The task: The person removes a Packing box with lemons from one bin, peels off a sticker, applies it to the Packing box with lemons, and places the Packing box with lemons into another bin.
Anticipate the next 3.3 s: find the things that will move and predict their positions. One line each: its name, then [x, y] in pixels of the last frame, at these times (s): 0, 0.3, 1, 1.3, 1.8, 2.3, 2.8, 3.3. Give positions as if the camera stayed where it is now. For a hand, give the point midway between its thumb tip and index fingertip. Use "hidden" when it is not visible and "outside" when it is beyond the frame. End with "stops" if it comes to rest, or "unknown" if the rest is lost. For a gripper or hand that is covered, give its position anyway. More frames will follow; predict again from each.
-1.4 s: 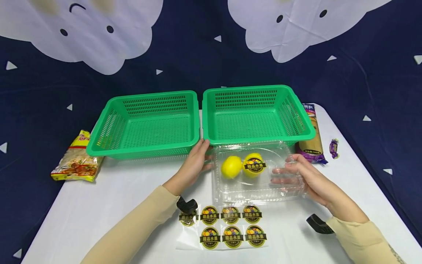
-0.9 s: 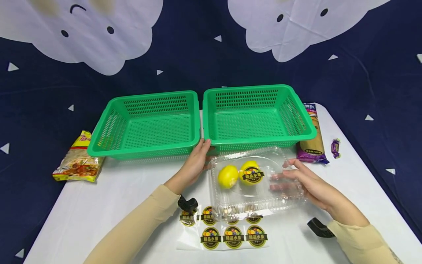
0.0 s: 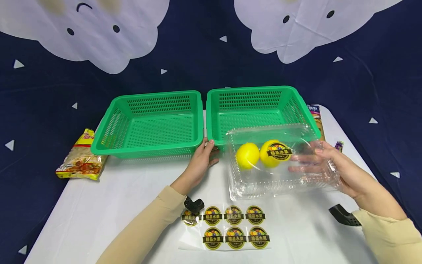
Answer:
clear plastic box with two lemons: [280, 161] [283, 136] [263, 103] [256, 104] [256, 111] [253, 112] [256, 114] [256, 117]
right hand: [312, 147] [317, 127] [289, 91] [283, 92] [279, 99] [276, 99] [278, 104] [278, 110]

